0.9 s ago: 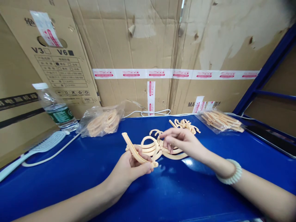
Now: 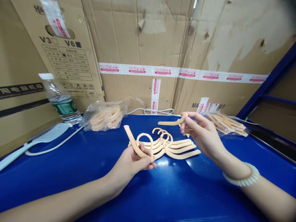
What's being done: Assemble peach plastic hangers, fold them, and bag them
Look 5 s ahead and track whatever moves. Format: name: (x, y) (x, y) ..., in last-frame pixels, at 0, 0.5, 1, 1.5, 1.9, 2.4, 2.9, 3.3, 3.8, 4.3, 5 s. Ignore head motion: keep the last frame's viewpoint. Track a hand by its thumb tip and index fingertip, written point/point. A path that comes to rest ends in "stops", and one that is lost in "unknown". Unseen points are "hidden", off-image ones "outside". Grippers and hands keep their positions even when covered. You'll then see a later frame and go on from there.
peach hanger half with hook: (140, 149) (140, 149) (142, 149) (142, 151) (141, 153) (139, 139) (150, 161) (153, 163) (151, 155) (150, 149) (150, 149)
peach hanger arm: (173, 123) (161, 129) (163, 137) (163, 140) (157, 140) (175, 143) (181, 160) (182, 162) (168, 153) (177, 149) (177, 149)
peach plastic hanger: (165, 151) (165, 151) (165, 151) (165, 151) (165, 151) (165, 151) (165, 151) (165, 151) (162, 145) (161, 140) (161, 140)
stack of peach hangers: (164, 144) (164, 144) (164, 144) (164, 144) (164, 144) (164, 144) (164, 144) (164, 144) (163, 138) (160, 134) (160, 134)
pile of small peach hanger tips: (190, 126) (190, 126) (190, 126) (190, 126) (190, 126) (190, 126) (190, 126) (190, 126) (190, 126) (186, 124) (184, 120)
left hand: (157, 157)/(145, 152) (157, 162)/(145, 156) (159, 164)/(148, 154) (159, 167)/(147, 154) (160, 168)/(147, 160) (143, 140)/(136, 137) (143, 159)/(137, 159) (146, 165)/(144, 166) (148, 163)/(150, 140) (149, 153)/(147, 136) (148, 154)/(147, 136)
right hand: (185, 118)/(181, 116) (168, 144)/(167, 139) (162, 157)/(160, 155) (160, 163)/(161, 161) (157, 170)/(162, 163) (182, 146)/(181, 141) (196, 160)/(194, 157) (194, 161)/(192, 156) (167, 155)/(167, 138) (175, 122)/(184, 115) (183, 124)/(176, 118)

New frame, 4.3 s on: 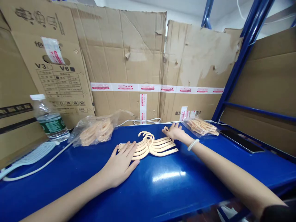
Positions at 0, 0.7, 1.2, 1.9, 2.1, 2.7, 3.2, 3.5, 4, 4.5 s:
peach hanger half with hook: (140, 157) (140, 157) (139, 154) (138, 142) (138, 142) (138, 142) (138, 144) (138, 143) (138, 141) (138, 140)
peach hanger arm: (164, 153) (164, 153) (154, 151) (160, 139) (160, 139) (160, 139) (160, 140) (160, 140) (160, 143) (160, 139)
peach plastic hanger: (149, 147) (149, 147) (149, 145) (148, 134) stops
stack of peach hangers: (149, 142) (149, 142) (148, 140) (147, 131) stops
small notched peach hanger tip: hidden hidden hidden hidden hidden hidden (175, 129) (175, 120) (179, 126) (175, 130)
left hand: (139, 160)/(137, 145) (138, 161)/(138, 145) (139, 158)/(138, 144) (132, 146)/(135, 137) (130, 145)/(132, 141) (129, 145)/(132, 145) stops
right hand: (162, 129)/(169, 123) (169, 131)/(163, 126) (150, 155)/(152, 137) (170, 128)/(169, 126) (174, 130)/(176, 131) (175, 132)/(175, 131) (175, 130)/(177, 133) (175, 127)/(179, 129) (171, 134)/(174, 132) (171, 137)/(173, 137)

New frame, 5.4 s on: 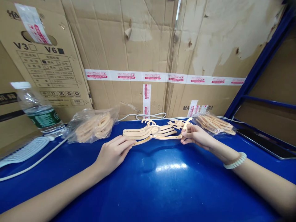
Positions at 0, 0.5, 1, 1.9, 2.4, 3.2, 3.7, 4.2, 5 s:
peach hanger half with hook: (142, 141) (141, 139) (137, 146) (138, 163) (137, 164) (139, 152) (136, 153) stops
peach hanger arm: (167, 138) (166, 136) (166, 139) (169, 160) (168, 159) (169, 151) stops
small notched peach hanger tip: (186, 126) (187, 124) (194, 127) (199, 160) (197, 161) (198, 157) (193, 153) stops
left hand: (131, 145)/(136, 144) (129, 146)/(136, 144) (119, 147)/(124, 149) (123, 162)/(122, 163) (125, 161)/(126, 162) (130, 157)/(128, 156) (128, 144)/(128, 146) stops
right hand: (178, 137)/(184, 134) (176, 134)/(182, 132) (189, 127)/(185, 127) (190, 150)/(195, 149) (193, 159)/(193, 153) (191, 156)/(194, 150) (186, 142)/(190, 142) (182, 136)/(186, 138) (182, 134)/(182, 136)

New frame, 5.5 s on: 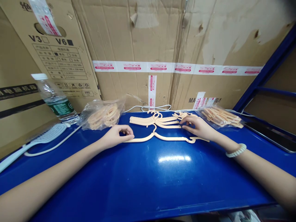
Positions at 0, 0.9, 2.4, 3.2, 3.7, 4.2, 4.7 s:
peach plastic hanger: (155, 124) (155, 124) (155, 122) (157, 114) (147, 116) stops
small notched peach hanger tip: hidden hidden hidden hidden hidden (193, 120) (202, 112)
left hand: (134, 136)/(132, 138) (130, 129)/(128, 137) (130, 129)/(132, 133) (132, 129)/(135, 122) (131, 128)/(136, 126) stops
right hand: (183, 126)/(180, 125) (180, 128)/(177, 126) (179, 127)/(179, 128) (185, 121)/(189, 121) (192, 112)/(195, 111) (189, 123)/(192, 124) (197, 112)/(202, 113)

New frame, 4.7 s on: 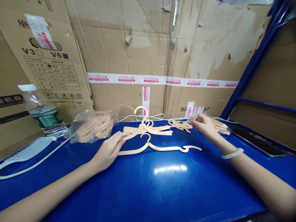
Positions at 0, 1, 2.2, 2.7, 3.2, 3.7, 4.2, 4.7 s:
peach plastic hanger: (142, 127) (145, 130) (147, 133) (147, 132) (146, 129) (142, 128) (147, 152) (147, 150)
small notched peach hanger tip: (192, 121) (178, 121) (178, 133) (181, 126) (183, 125) (188, 124) (190, 147) (190, 150)
left hand: (125, 139)/(131, 136) (125, 140)/(129, 140) (126, 143)/(131, 142) (127, 143)/(132, 142) (127, 144)/(133, 141) (126, 140)/(127, 140) (126, 151)/(125, 154) (127, 156)/(123, 160)
right hand: (188, 121)/(193, 122) (176, 133)/(179, 132) (174, 140)/(179, 139) (171, 137)/(179, 136) (172, 135)/(179, 134) (184, 122)/(181, 125) (189, 146)/(189, 146) (188, 151)/(193, 148)

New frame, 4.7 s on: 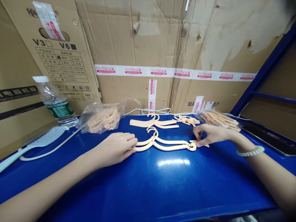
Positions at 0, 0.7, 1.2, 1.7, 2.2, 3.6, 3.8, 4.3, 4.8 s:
small notched peach hanger tip: (196, 145) (189, 144) (189, 143) (194, 139) stops
left hand: (134, 147)/(130, 151) (139, 148)/(146, 143) (140, 147)/(143, 145) (138, 145)/(142, 138) (133, 147)/(141, 137) (133, 136)/(136, 135) (131, 137)/(135, 135) (128, 136)/(131, 138) (130, 135)/(132, 142)
right hand: (194, 146)/(200, 142) (179, 149)/(178, 144) (179, 146)/(179, 143) (186, 128)/(184, 127) (190, 143)/(186, 137) (189, 126)/(189, 127) stops

